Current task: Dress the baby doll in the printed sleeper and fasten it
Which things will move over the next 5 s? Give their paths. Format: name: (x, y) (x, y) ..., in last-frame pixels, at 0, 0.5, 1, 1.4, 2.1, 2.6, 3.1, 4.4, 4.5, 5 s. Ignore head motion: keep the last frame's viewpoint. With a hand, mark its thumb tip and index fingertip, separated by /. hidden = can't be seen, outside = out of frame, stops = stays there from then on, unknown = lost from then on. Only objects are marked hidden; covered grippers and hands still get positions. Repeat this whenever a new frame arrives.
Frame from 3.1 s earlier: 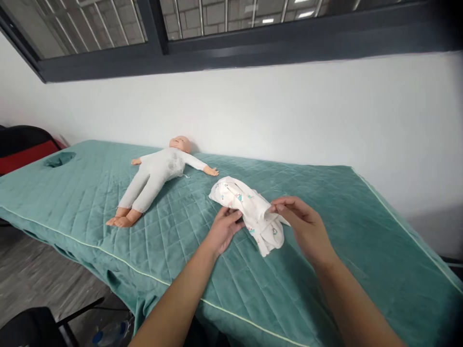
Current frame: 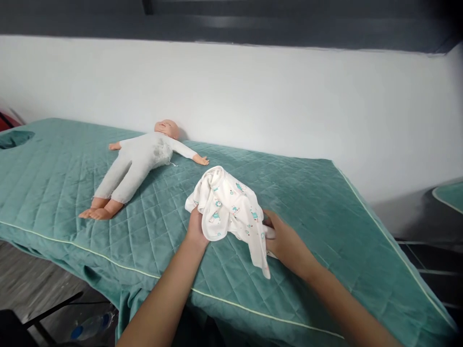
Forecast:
white printed long-sleeved sleeper top: (226, 204) (224, 205) (227, 207) (228, 206) (228, 208) (228, 209) (228, 211) (234, 216) (242, 217) (289, 213)
white printed baby pants: hidden hidden (396, 258) (334, 237) (383, 250) (362, 242) (371, 247) (384, 255) stops

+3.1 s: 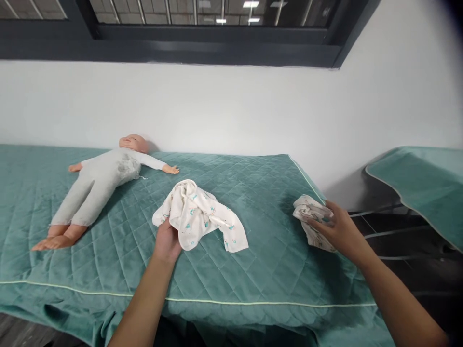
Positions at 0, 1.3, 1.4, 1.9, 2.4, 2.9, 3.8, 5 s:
white printed long-sleeved sleeper top: (194, 213) (198, 216) (203, 215) (232, 204) (242, 231) (234, 183) (223, 221) (222, 198)
left hand: (181, 208)/(180, 197) (179, 190)/(182, 196) (189, 190)/(190, 195) (212, 194)/(217, 192) (228, 175)/(233, 183) (176, 157)/(187, 142) (183, 186)/(180, 182) (205, 173)/(196, 167)
right hand: (307, 216)/(321, 202) (206, 191)/(219, 205) (216, 185)/(226, 200) (270, 180)/(258, 182) (266, 172)/(263, 152) (301, 147)/(276, 142) (247, 195)/(240, 180) (234, 178)/(244, 167)

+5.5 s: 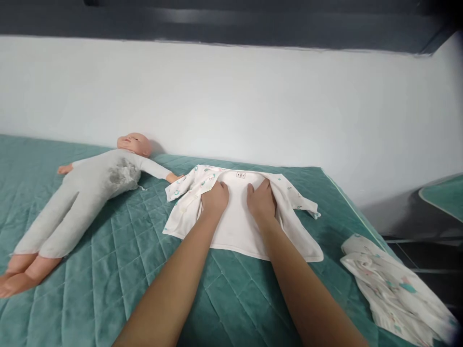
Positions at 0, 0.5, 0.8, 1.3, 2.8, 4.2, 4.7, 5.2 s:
right hand: (252, 184)/(266, 178) (248, 184)/(261, 183) (244, 190)/(259, 185) (234, 216)/(245, 201) (211, 185)/(210, 173) (298, 194)/(303, 183) (314, 201)/(317, 200) (291, 199)/(290, 193)

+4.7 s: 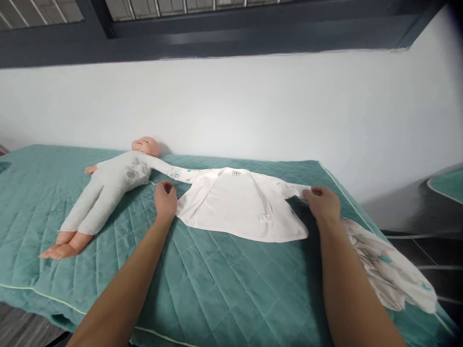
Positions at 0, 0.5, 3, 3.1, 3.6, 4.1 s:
baby doll with white cloth body: (121, 173) (121, 173) (242, 189) stops
white printed long-sleeved sleeper top: (236, 203) (233, 202) (271, 213) (271, 213) (214, 213) (212, 213)
left hand: (172, 189)/(172, 184) (173, 188)/(175, 184) (223, 179)/(226, 184) (217, 179)/(222, 185) (207, 185)/(208, 179) (204, 184)/(207, 183)
right hand: (307, 191)/(311, 190) (284, 189)/(284, 184) (242, 154)/(254, 150) (244, 155)/(255, 149) (202, 173)/(201, 169) (205, 179)/(202, 176)

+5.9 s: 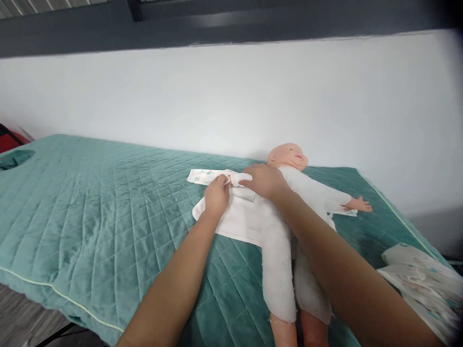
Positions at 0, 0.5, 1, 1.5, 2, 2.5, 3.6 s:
baby doll with white cloth body: (289, 207) (287, 204) (284, 201) (283, 198) (271, 194) (267, 194) (260, 199)
white printed long-sleeved sleeper top: (242, 217) (242, 218) (242, 212) (239, 210) (231, 218) (231, 217) (300, 237)
left hand: (225, 183)/(227, 185) (233, 181)/(234, 185) (224, 181)/(221, 176) (225, 183)/(220, 183) (235, 182)/(235, 183) (234, 172)/(234, 175) (232, 196)/(228, 182)
right hand: (241, 180)/(246, 177) (239, 177)/(241, 172) (323, 186)/(323, 191) (321, 185)/(309, 200) (303, 186)/(290, 183) unknown

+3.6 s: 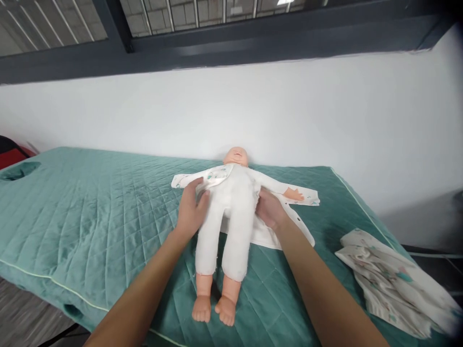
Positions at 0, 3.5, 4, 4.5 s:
baby doll with white cloth body: (233, 194) (224, 195) (222, 195) (229, 200)
white printed long-sleeved sleeper top: (262, 224) (282, 209) (284, 204) (266, 204)
left hand: (208, 192)/(205, 180) (265, 184)/(268, 182) (261, 187)/(262, 185) (255, 178)/(254, 178)
right hand: (253, 185)/(245, 185) (323, 174)/(308, 186) (333, 164)/(306, 177) (259, 181)/(261, 178)

